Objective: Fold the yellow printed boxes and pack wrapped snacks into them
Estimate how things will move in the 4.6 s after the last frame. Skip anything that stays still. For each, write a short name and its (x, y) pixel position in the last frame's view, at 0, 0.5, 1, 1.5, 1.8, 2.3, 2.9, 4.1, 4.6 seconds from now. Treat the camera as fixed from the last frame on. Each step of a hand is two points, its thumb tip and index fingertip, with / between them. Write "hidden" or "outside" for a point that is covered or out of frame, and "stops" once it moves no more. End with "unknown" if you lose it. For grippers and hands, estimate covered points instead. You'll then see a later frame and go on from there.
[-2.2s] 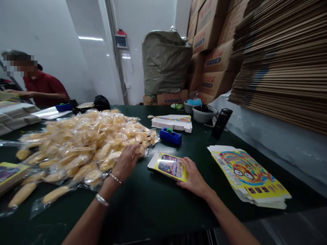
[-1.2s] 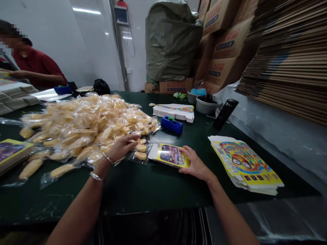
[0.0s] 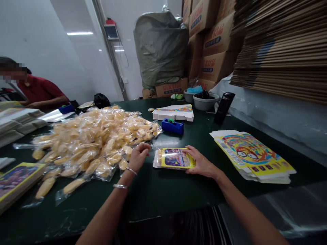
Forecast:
yellow printed snack box: (175, 159) (173, 160) (174, 160) (173, 160) (173, 159) (174, 159) (174, 161) (168, 161) (180, 160)
wrapped yellow snacks: hidden hidden (146, 148) (148, 156) (148, 160) (150, 156) (157, 160) (153, 164) (157, 163)
left hand: (152, 152)/(154, 149) (147, 151)/(150, 146) (150, 148)/(147, 146) (148, 156)/(153, 154) (148, 164)/(151, 153) (146, 160)/(150, 158) (156, 165)/(161, 163) (149, 168)/(151, 164) (111, 153)/(110, 139)
right hand: (187, 172)/(182, 151) (186, 172)/(181, 152) (185, 172)/(181, 152) (186, 172)/(181, 152) (185, 172)/(180, 152) (186, 173)/(180, 151) (187, 172)/(180, 152) (172, 176)/(166, 152) (162, 179)/(154, 167)

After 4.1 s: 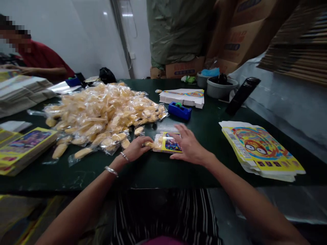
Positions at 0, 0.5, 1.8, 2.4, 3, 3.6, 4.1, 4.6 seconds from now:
yellow printed snack box: (170, 143) (181, 144) (176, 145) (174, 152) (170, 187) outside (165, 239) (165, 186)
wrapped yellow snacks: (154, 144) (159, 143) hidden hidden (166, 160) (164, 222) (161, 203) (158, 183)
left hand: (150, 147)/(153, 144) (114, 127)/(114, 114) (169, 139)/(168, 128) (156, 136)/(150, 122) (160, 175)/(158, 157) outside/(156, 239) (150, 220)/(152, 188) (135, 181)/(148, 178)
right hand: (172, 156)/(169, 134) (161, 158)/(156, 147) (182, 163)/(181, 140) (172, 146)/(175, 135) (177, 180)/(176, 159) outside/(174, 242) (172, 232)/(171, 183) (173, 214)/(168, 194)

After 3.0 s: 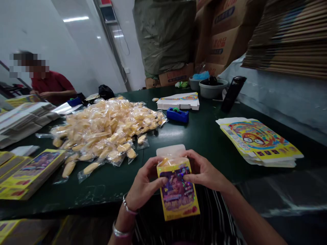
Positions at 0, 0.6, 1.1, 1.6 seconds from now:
yellow printed snack box: (177, 187) outside (180, 239) (173, 187)
wrapped yellow snacks: (171, 163) (177, 224) (172, 204) (166, 184)
left hand: (167, 177)/(163, 160) outside/(171, 241) (163, 222)/(161, 192) (145, 184)/(156, 179)
right hand: (183, 178)/(180, 160) outside/(189, 241) (186, 230)/(179, 184) (185, 213)/(177, 195)

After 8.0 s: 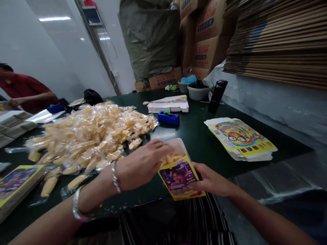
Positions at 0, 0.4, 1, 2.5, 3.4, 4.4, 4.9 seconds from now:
yellow printed snack box: (180, 176) (182, 196) (186, 223) outside outside outside (180, 241)
left hand: (161, 158)/(171, 154) (175, 175)/(186, 177) (163, 187)/(163, 182) (166, 211)/(164, 222) (173, 213)/(174, 222) (164, 209)/(165, 217) (163, 211)/(163, 203)
right hand: (186, 188)/(177, 173) (191, 209)/(181, 189) (200, 242)/(187, 187) (188, 214)/(190, 198) (188, 212)/(188, 216) (178, 204)/(178, 204) (188, 210)/(180, 201)

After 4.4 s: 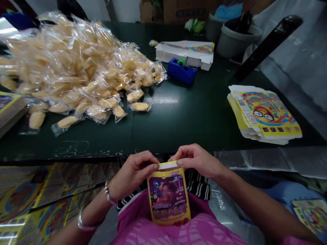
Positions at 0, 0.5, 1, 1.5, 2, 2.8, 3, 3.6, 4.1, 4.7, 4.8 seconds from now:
yellow printed snack box: (168, 195) (170, 190) (167, 202) (159, 191) (164, 201) (157, 186) (169, 158) (161, 116) (161, 111) (163, 114) (163, 117)
left hand: (158, 164)/(158, 170) (157, 165)/(157, 158) (152, 176)/(152, 176) (154, 168)/(156, 169) (155, 171)/(158, 173) (144, 164)/(148, 165) (160, 144)/(162, 142) (159, 92)/(158, 96) (157, 91)/(158, 97) (159, 95)/(160, 100) (160, 94)/(160, 99)
right hand: (174, 163)/(174, 162) (181, 168)/(176, 161) (178, 176)/(173, 170) (165, 163)/(162, 165) (169, 168)/(167, 172) (160, 161)/(157, 161) (175, 135)/(173, 139) (200, 56)/(198, 59) (188, 56)/(187, 61) (191, 69)/(190, 71) (192, 68)/(190, 71)

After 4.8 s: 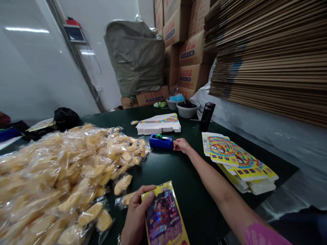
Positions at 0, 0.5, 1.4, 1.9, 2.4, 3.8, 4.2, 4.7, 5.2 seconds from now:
yellow printed snack box: (165, 216) (147, 184) (161, 191) (150, 208) (151, 224) (157, 234) (156, 231) (159, 244) outside
left hand: (155, 189)/(155, 188) (147, 192)/(150, 185) (158, 202)/(162, 195) (138, 212)/(131, 198) (147, 206)/(143, 196) (156, 229)/(156, 221) (156, 235)/(154, 226) outside/(149, 226) outside/(156, 229)
right hand: (172, 138)/(171, 139) (175, 171)/(178, 178) (162, 190)/(164, 192) (171, 191)/(176, 185) (155, 203)/(151, 191) (171, 223)/(164, 219) (171, 230)/(166, 209) outside/(165, 223) outside/(172, 231)

